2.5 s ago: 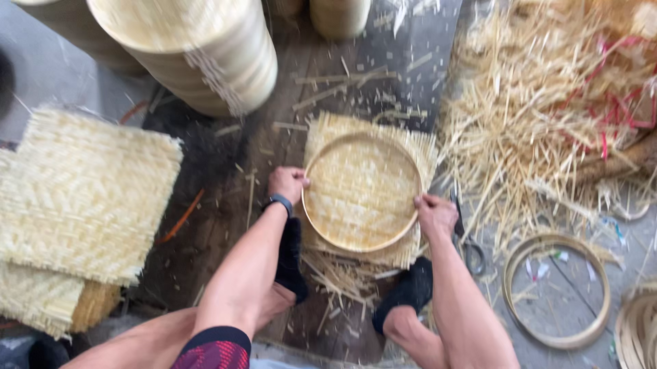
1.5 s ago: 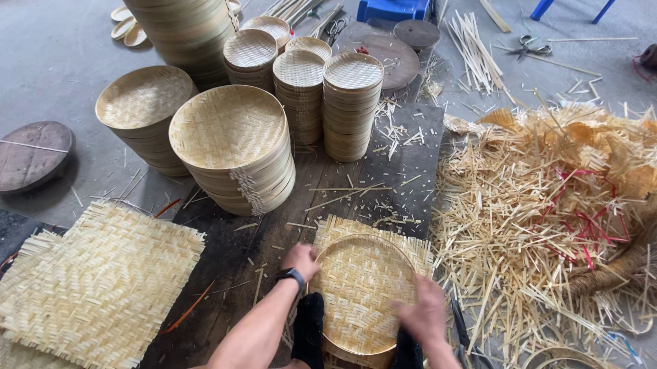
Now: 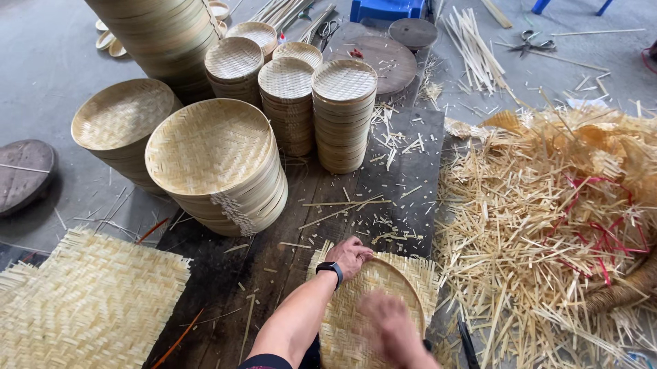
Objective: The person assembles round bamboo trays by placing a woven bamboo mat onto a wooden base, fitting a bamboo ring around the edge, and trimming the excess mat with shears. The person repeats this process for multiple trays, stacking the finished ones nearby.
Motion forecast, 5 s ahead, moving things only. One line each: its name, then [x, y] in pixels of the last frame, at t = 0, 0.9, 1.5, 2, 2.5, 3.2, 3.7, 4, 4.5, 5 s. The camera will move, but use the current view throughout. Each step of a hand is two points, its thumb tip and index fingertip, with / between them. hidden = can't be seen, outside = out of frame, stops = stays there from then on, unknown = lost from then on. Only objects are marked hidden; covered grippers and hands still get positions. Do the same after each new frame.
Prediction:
thin bamboo ring: [370, 313] [367, 322] [361, 322] [369, 324] [369, 319] [381, 324] [376, 311] [374, 310] [370, 323] [403, 314]
woven bamboo mat (tray bottom): [370, 313] [367, 322] [361, 322] [366, 324] [365, 319] [381, 325] [376, 311] [374, 311] [370, 323] [403, 312]
left hand: [370, 258]/[371, 257] [374, 262]/[362, 269] [346, 253]/[342, 239] [319, 281]/[319, 296] [314, 292]/[314, 304] [323, 293]/[324, 304] [328, 302]/[312, 294] [326, 305]/[314, 296] [312, 287]/[316, 304] [328, 280]/[346, 292]
right hand: [364, 327]/[363, 300] [416, 285]/[412, 300] [348, 251]/[355, 254] [331, 267]/[361, 275] [317, 272]/[341, 274] [340, 367]/[337, 345] [362, 347]/[361, 329] [454, 350]/[464, 333] [431, 308]/[423, 334] [460, 296]/[455, 300]

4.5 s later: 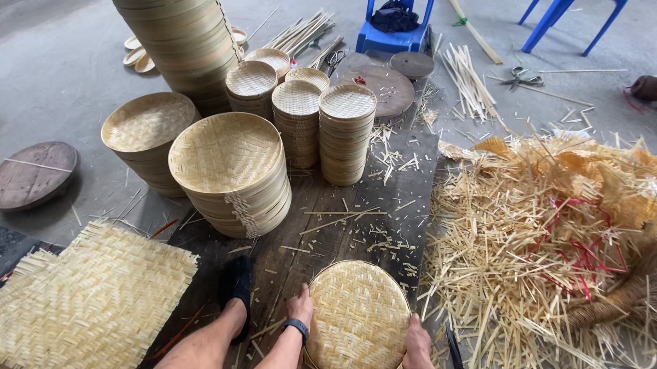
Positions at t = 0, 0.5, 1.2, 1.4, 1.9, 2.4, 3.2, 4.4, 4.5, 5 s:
thin bamboo ring: [357, 319] [389, 310] [367, 318] [369, 319] [367, 331] [354, 336] [354, 322] [349, 322] stops
woven bamboo mat (tray bottom): [357, 319] [389, 308] [371, 313] [372, 316] [371, 327] [358, 335] [357, 323] [350, 324] stops
round wooden base with square foot: hidden [388, 307] [367, 316] [369, 318] [368, 329] [354, 336] [354, 322] [349, 322] stops
large gray-handled shears: [455, 351] [455, 351] [455, 351] [455, 351] [455, 351] [455, 351] outside [399, 337] [413, 348] [413, 341]
left hand: [305, 281]/[308, 299] [321, 273]/[337, 286] [352, 325]/[336, 293] [351, 325]/[339, 294] [353, 335]/[342, 305] [386, 346]/[361, 303] [378, 353]/[372, 301] [349, 361]/[376, 319] [342, 356]/[376, 326] [350, 353]/[359, 312]
right hand: [416, 308]/[407, 333] [443, 296]/[439, 302] [375, 314]/[376, 281] [382, 327]/[385, 293] [416, 337]/[427, 327] [416, 345]/[425, 341] [439, 368]/[454, 361] [412, 335]/[421, 333] [424, 346]/[431, 345] [426, 344]/[434, 344]

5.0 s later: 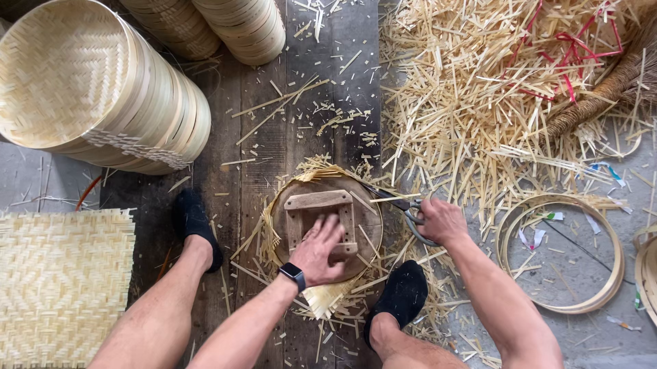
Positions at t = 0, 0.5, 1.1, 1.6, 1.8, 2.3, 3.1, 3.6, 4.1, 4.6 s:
large gray-handled shears: [409, 210] [403, 210] [392, 207] [388, 202] [388, 205] [382, 202] [386, 201] [382, 206] stops
left hand: [338, 259]/[336, 219] [350, 257]/[336, 216] [340, 267]/[341, 224] [325, 273]/[341, 231] [316, 267]/[340, 233] [315, 263]/[338, 239] [348, 259]/[343, 216] [338, 268]/[350, 227] [326, 265]/[349, 241] [365, 255]/[334, 223]
right hand: [417, 216]/[426, 211] [412, 215]/[422, 211] [394, 212]/[411, 199] [386, 211]/[405, 193] [393, 210]/[410, 201] [393, 207]/[403, 198] [385, 211]/[403, 197] [384, 209]/[400, 195] [381, 211]/[399, 191] [382, 214]/[397, 188]

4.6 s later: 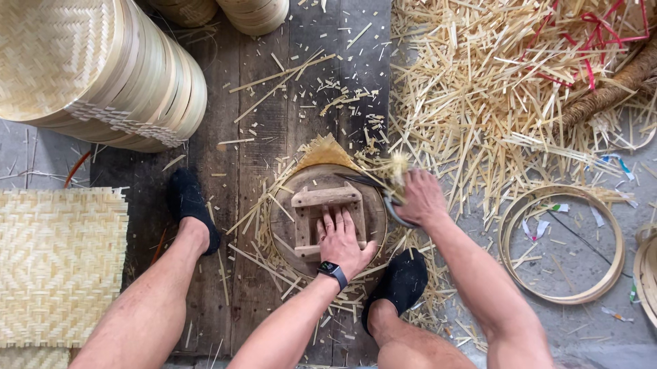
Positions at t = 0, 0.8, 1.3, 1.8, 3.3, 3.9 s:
thin bamboo ring: [328, 221] [333, 222] [335, 225] [334, 227] [344, 233] [340, 229]
round wooden base with square foot: [328, 221] [333, 222] [335, 225] [334, 227] [345, 234] [340, 230]
large gray-handled shears: [389, 192] [410, 202] [413, 199] [412, 199] [480, 183] [480, 183]
left hand: [373, 240]/[341, 207] [353, 268]/[350, 221] [335, 272]/[350, 231] [322, 273]/[347, 238] [369, 178]/[364, 177] [312, 183]/[305, 181]
right hand: [391, 198]/[408, 172] [409, 198]/[426, 193] [417, 200]/[429, 193] [415, 200]/[429, 197] [392, 217]/[398, 220] [393, 228]/[396, 227]

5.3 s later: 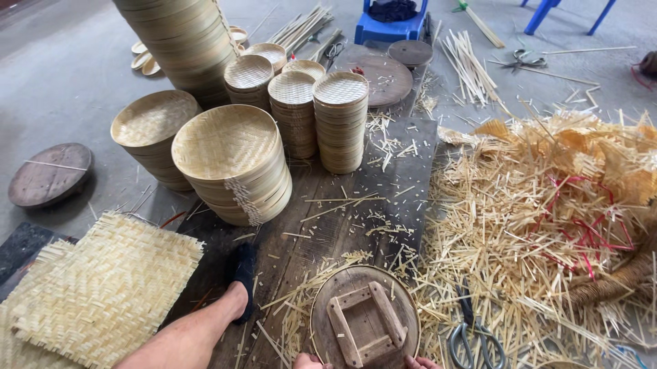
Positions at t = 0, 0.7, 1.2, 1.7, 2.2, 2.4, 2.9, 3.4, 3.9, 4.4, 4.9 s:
thin bamboo ring: [365, 322] [383, 304] [410, 306] [331, 256] [372, 303] [380, 305] [371, 290] [371, 276] [376, 279] [393, 256] [226, 123]
woven bamboo mat (tray bottom): hidden hidden [407, 298] [331, 256] [372, 303] [380, 305] [371, 290] [371, 276] [376, 279] [393, 256] [226, 123]
round wooden base with square foot: [365, 322] [383, 305] [425, 317] [408, 331] hidden hidden hidden [365, 296] stops
left hand: [329, 327]/[324, 329] [357, 308]/[345, 304] [385, 313]/[376, 285] [285, 243]/[281, 232] [313, 274]/[317, 276] [324, 277]/[320, 279] [396, 349]/[397, 325] [381, 342]/[384, 323] [387, 346]/[382, 326] [362, 304]/[368, 297] [238, 167]/[243, 160]
right hand: [403, 333]/[405, 338] [383, 302]/[390, 295] [439, 305]/[419, 294] [429, 315]/[414, 310] [410, 319]/[400, 320] [407, 324]/[399, 326] [407, 335]/[403, 338] [413, 349]/[406, 354] [412, 351]/[407, 358] [417, 349]/[412, 354] [423, 354]/[421, 359]

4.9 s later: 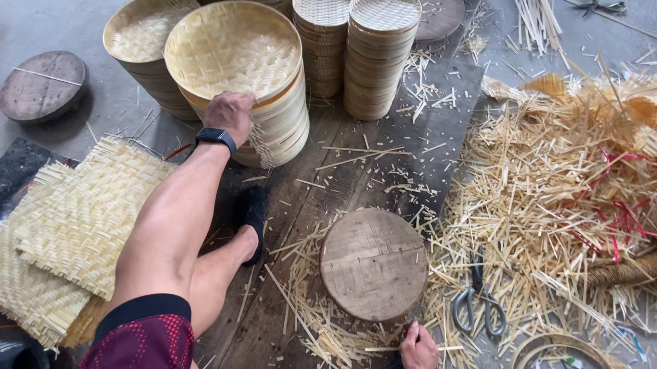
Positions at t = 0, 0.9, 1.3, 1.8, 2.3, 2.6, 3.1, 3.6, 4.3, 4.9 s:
thin bamboo ring: [233, 55] [232, 62] [232, 76] [232, 76] [232, 76] [232, 76] [232, 76] [232, 76] [232, 76] hidden
woven bamboo mat (tray bottom): [233, 55] [232, 62] [232, 77] [232, 77] [232, 77] [232, 77] [232, 77] [232, 77] [232, 77] hidden
square woven bamboo mat: [97, 215] [97, 215] [116, 212] [118, 213] [133, 103] [363, 249] [364, 260] [363, 247] [366, 241] [386, 250]
left hand: [244, 112]/[250, 104] [235, 133]/[231, 106] [171, 249]/[154, 238] [160, 246]/[153, 242] [114, 213]/[104, 175] [327, 299]/[340, 283] [317, 246]/[309, 237] [312, 240]/[303, 232] [317, 238]/[309, 233] [356, 282]/[355, 279]
right hand: [414, 322]/[410, 326] [417, 320]/[414, 323] [415, 316]/[412, 319] [417, 315]/[413, 318] [417, 305]/[411, 310] [431, 303]/[419, 299] [408, 302]/[409, 301] [349, 279]/[361, 252] [352, 278]/[364, 252] [355, 294]/[363, 284]

